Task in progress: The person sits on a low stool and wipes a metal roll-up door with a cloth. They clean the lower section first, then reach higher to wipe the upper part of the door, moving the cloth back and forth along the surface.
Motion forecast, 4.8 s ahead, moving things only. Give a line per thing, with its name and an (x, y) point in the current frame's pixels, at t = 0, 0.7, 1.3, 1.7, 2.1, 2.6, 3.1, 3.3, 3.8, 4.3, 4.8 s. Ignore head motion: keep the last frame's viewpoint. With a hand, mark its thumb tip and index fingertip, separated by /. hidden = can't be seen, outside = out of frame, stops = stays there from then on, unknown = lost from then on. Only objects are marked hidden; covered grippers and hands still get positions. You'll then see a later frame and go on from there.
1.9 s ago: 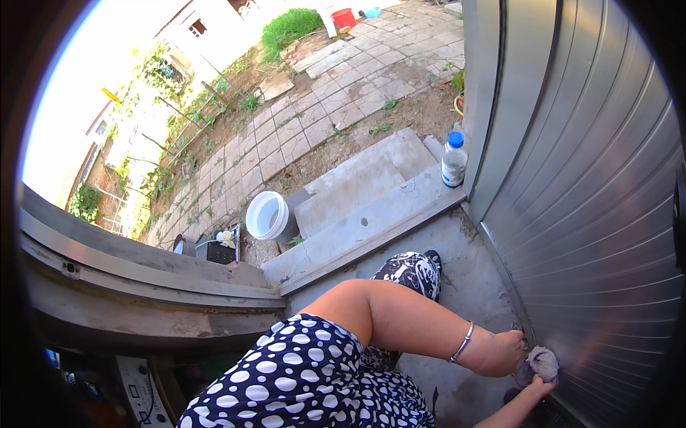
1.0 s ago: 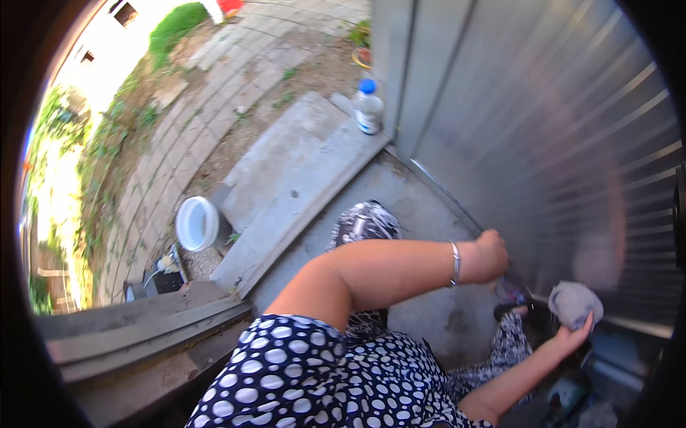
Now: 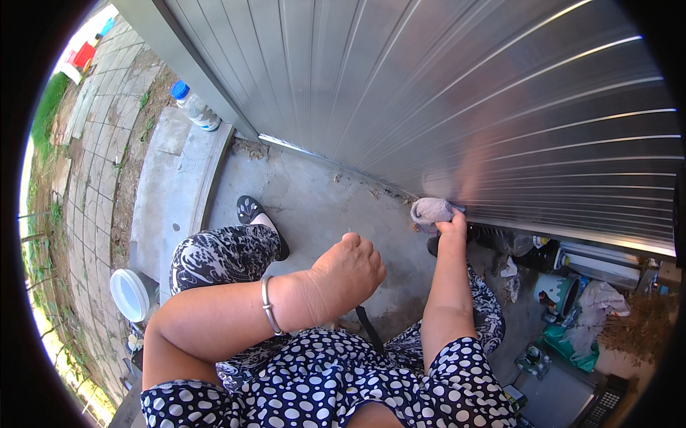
grey-pink cleaning cloth: (432, 213) (468, 215) (510, 185) (399, 191) (392, 194) (428, 213) (596, 148) (489, 147) (410, 183) (391, 205) (464, 232)
left hand: (355, 279)/(369, 262) (356, 261)/(363, 250) (352, 262)/(360, 250) (360, 282)/(363, 269) (368, 276)/(369, 265) (373, 249)/(372, 239) (376, 227)/(378, 217) (370, 244)/(373, 233) (358, 287)/(364, 273) (345, 268)/(346, 259) (398, 258)/(401, 224)
right hand: (448, 203)/(445, 197) (492, 205)/(496, 193) (503, 179)/(530, 178) (419, 182)/(414, 176) (408, 184)/(400, 179) (434, 202)/(442, 191) (583, 138)/(604, 130) (476, 139)/(464, 122) (378, 192)/(375, 184) (395, 202)/(387, 191) (490, 232)/(503, 195)

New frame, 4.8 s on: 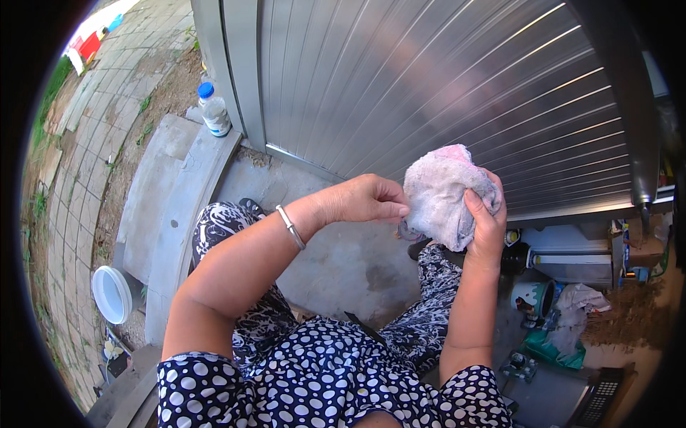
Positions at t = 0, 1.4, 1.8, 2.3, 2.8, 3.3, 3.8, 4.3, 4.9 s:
grey-pink cleaning cloth: (448, 197) (375, 80) hidden outside (598, 121) (597, 152) (543, 33) outside hidden
left hand: (401, 221)/(399, 201) (392, 76)/(368, 51) unknown
right hand: (466, 189)/(472, 169) (460, 215)/(463, 204) (447, 231)/(460, 219) (434, 235)/(450, 225) (439, 228)/(452, 220) (431, 213)/(444, 205) (410, 218)/(422, 205) (396, 222)/(405, 203) (404, 235)/(417, 217)

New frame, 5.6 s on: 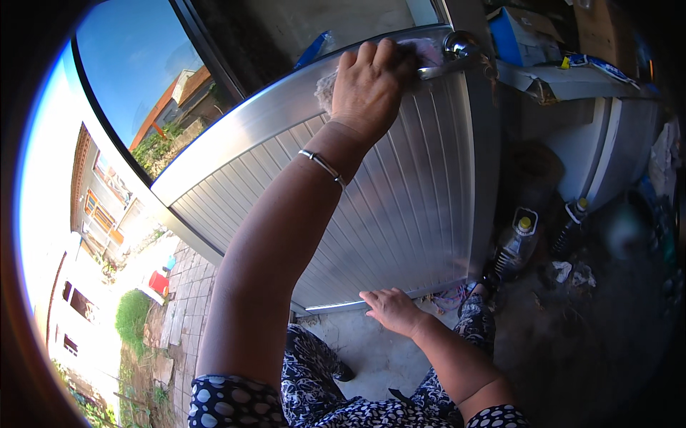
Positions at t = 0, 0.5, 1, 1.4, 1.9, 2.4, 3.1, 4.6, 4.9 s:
grey-pink cleaning cloth: (399, 62) (347, 79) (212, 153) (163, 178) (196, 134) (319, 55) (437, 38) (163, 169) (192, 144)
left hand: (387, 80)/(413, 60) (331, 95)/(342, 70) (211, 173)/(201, 154) (172, 185)/(162, 185) (199, 145)/(188, 147) (314, 79)/(307, 68) (420, 51)/(418, 37) (168, 185)/(159, 177) (196, 162)/(187, 150)
right hand: (369, 313)/(364, 294) (377, 302)/(374, 284) (377, 315)/(371, 297) (375, 319)/(367, 303) (367, 320)/(361, 310) (368, 322)/(363, 314) (374, 314)/(374, 303) (382, 331)/(378, 319) (386, 333)/(381, 321)

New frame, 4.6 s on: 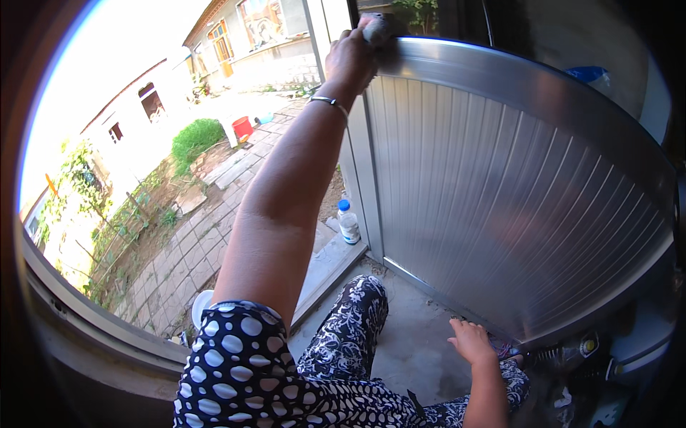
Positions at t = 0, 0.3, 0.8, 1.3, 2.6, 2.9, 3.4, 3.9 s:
grey-pink cleaning cloth: (376, 32) (451, 39) (585, 95) (585, 131) (379, 72) (467, 94) (602, 177) (592, 171)
left hand: (371, 51)/(363, 36) (440, 59)/(439, 39) (593, 119)/(600, 101) (599, 168)/(608, 165) (395, 92)/(375, 76) (461, 118)/(457, 92) (605, 196)/(608, 178) (580, 180)/(591, 165)
right hand: (449, 339)/(455, 326) (451, 343)/(457, 331) (452, 348)/(457, 332) (455, 340)/(459, 321) (450, 352)/(454, 335) (455, 353)/(460, 337) (460, 349)/(467, 335) (460, 344)/(466, 329)

